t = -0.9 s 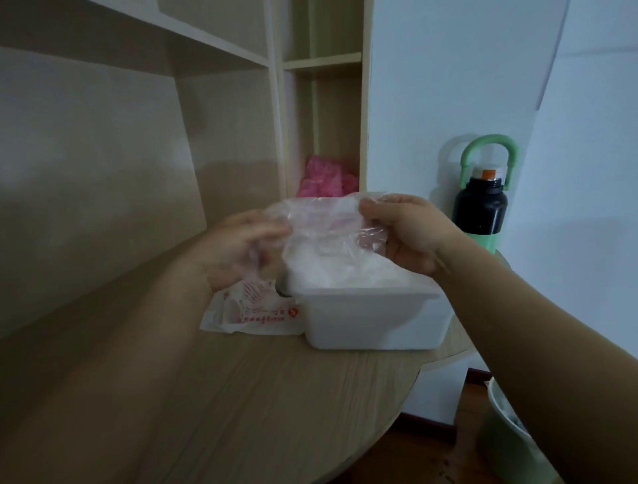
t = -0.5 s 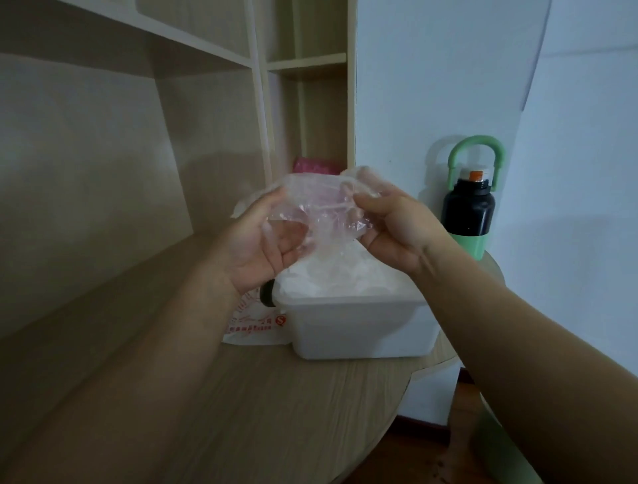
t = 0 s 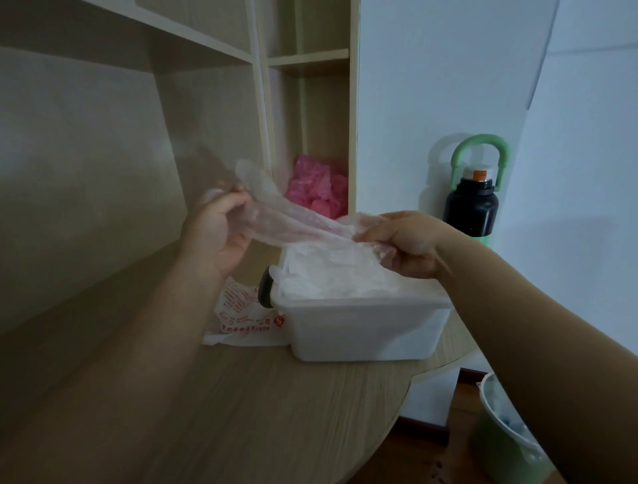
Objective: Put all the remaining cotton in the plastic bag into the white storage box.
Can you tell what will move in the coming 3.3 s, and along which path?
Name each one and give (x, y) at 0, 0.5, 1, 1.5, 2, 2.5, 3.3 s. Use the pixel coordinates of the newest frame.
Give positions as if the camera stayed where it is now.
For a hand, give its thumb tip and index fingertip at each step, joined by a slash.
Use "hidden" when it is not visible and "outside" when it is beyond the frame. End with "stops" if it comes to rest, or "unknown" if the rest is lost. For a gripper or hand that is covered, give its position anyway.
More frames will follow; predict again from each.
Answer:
thin translucent plastic bag: (297, 220) (358, 266) (367, 276) hidden hidden hidden hidden
white storage box: (361, 314) (361, 314) (361, 314) (378, 301) (361, 284) (353, 277) (348, 268)
white plastic bag with red print: (244, 317) (244, 317) (244, 317) (244, 317) (231, 328) (196, 318) (190, 287)
left hand: (247, 196)/(240, 186) (332, 290)/(344, 268) (353, 286)/(361, 265) (224, 334)/(224, 304) (232, 348)/(251, 336) (187, 273)/(187, 285) (314, 269)/(315, 256)
right hand: (353, 243)/(349, 229) (389, 243)/(385, 204) (387, 293)/(380, 278) (258, 286)/(272, 267) (279, 285)/(276, 266) (280, 287)/(281, 267) (374, 259)/(376, 253)

